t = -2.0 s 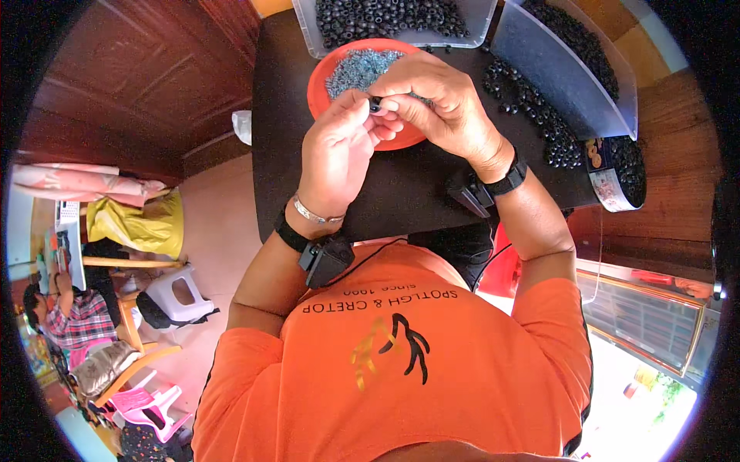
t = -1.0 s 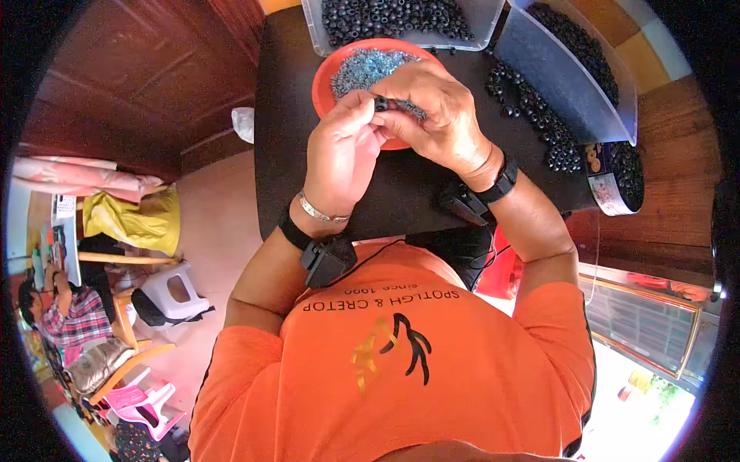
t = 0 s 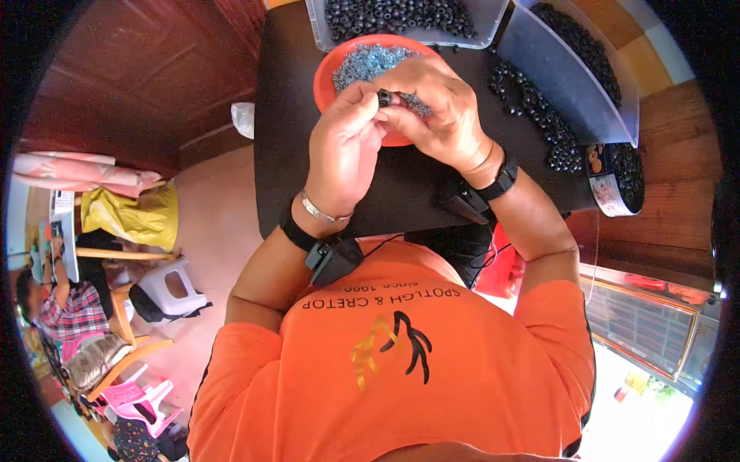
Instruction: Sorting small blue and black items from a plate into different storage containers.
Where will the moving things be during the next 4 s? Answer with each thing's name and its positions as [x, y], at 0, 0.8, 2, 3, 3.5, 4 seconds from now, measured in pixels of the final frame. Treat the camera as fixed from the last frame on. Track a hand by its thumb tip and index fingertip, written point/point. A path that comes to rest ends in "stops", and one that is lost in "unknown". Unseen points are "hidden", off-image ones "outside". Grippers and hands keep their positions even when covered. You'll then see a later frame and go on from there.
black plastic cap piece: hidden [412, 68] [392, 81] [396, 82] [395, 86] [391, 89]
left hand: [369, 91]/[387, 94] [375, 97]/[391, 93] [352, 89]/[374, 98] [365, 95]/[378, 89] [358, 91]/[380, 97] [358, 90]/[382, 101]
right hand: [383, 115]/[383, 87] [421, 68]/[404, 58] [400, 82]/[385, 74] [404, 82]/[387, 76] [404, 86]/[389, 77] [402, 91]/[387, 80]

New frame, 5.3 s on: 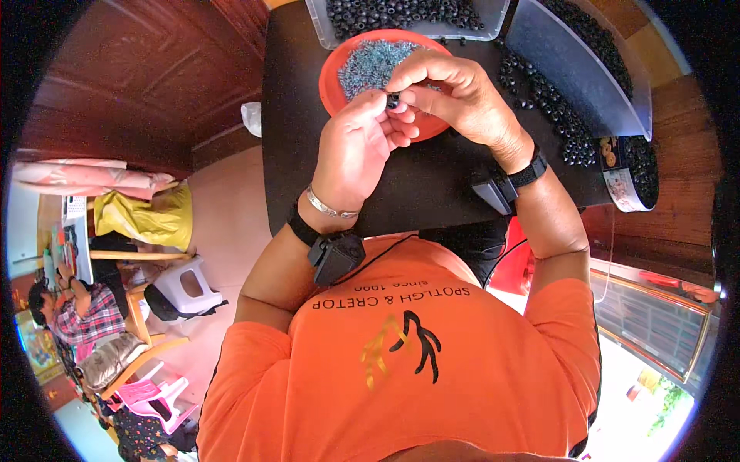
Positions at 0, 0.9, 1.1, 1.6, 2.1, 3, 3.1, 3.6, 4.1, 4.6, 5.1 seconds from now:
left hand: [374, 94]/[396, 104] [370, 92]/[392, 97] [368, 90]/[388, 95] [368, 90]/[388, 97] [367, 92]/[387, 96] [366, 89]/[385, 88] [365, 89]/[386, 88] [363, 88]/[388, 87] [355, 91]/[374, 93] [361, 88]/[376, 94] [363, 87]/[380, 93]
right hand: [405, 98]/[394, 91] [406, 94]/[390, 83] [405, 95]/[390, 84] [404, 97]/[390, 85] [400, 105]/[388, 89] [390, 112]/[384, 83] [388, 111]/[382, 84] [390, 105]/[385, 86] outside [495, 61]/[492, 51] [497, 60]/[495, 53]

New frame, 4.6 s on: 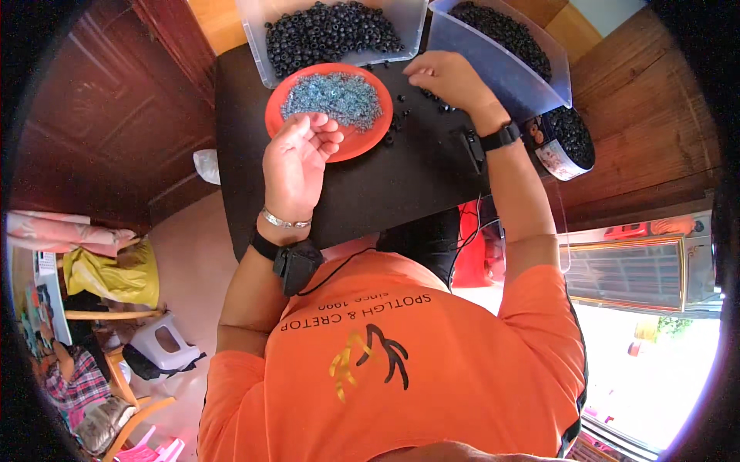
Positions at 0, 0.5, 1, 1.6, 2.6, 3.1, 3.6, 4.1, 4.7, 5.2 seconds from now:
black plastic socket piece: hidden hidden hidden [413, 70] [333, 118] [328, 115] [306, 109] [314, 113] [318, 115] [321, 116]
left hand: [301, 118]/[314, 122] [303, 118]/[318, 121] [304, 118]/[319, 121] [312, 119]/[329, 121] [315, 120]/[327, 122] [314, 117]/[331, 115] [292, 113]/[305, 112] [301, 115]/[313, 117] unknown
right hand: [416, 76]/[413, 68] [419, 75]/[417, 69] [430, 91]/[427, 82] [413, 82]/[408, 69] [344, 131]/[331, 110] [335, 125]/[327, 113] [363, 124]/[359, 118] [355, 120]/[352, 112] [342, 96]/[338, 102] [329, 122]/[327, 112]

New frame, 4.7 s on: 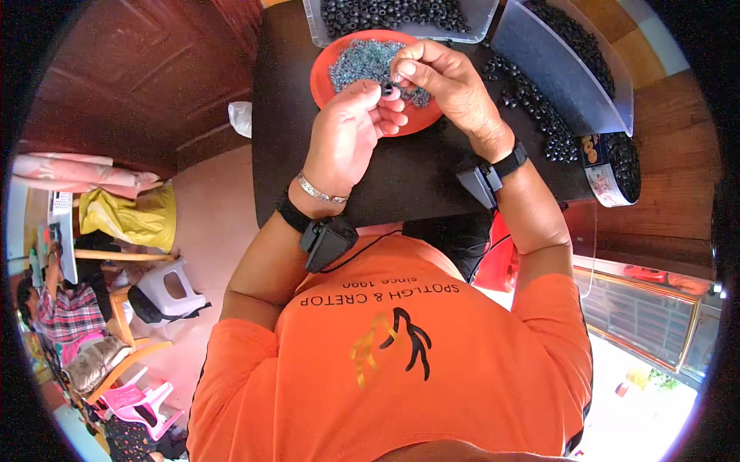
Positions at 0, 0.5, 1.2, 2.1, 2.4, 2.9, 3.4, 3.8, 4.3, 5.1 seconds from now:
black plastic socket piece: [371, 82] [374, 85] [373, 92] [365, 86] [369, 86] [382, 93] [387, 94] stops
black plastic cap piece: hidden hidden hidden [461, 82] [458, 80] [429, 61] [420, 78] [416, 75] [396, 87] [405, 79]
right hand: [402, 67]/[395, 73] [382, 93]/[382, 81] [381, 86]/[382, 87] [454, 37]/[452, 28] [463, 79]/[465, 72] [436, 65]/[421, 56] [419, 77]/[404, 74] [417, 82]/[404, 73] [403, 94]/[390, 82] [410, 81]/[395, 74]

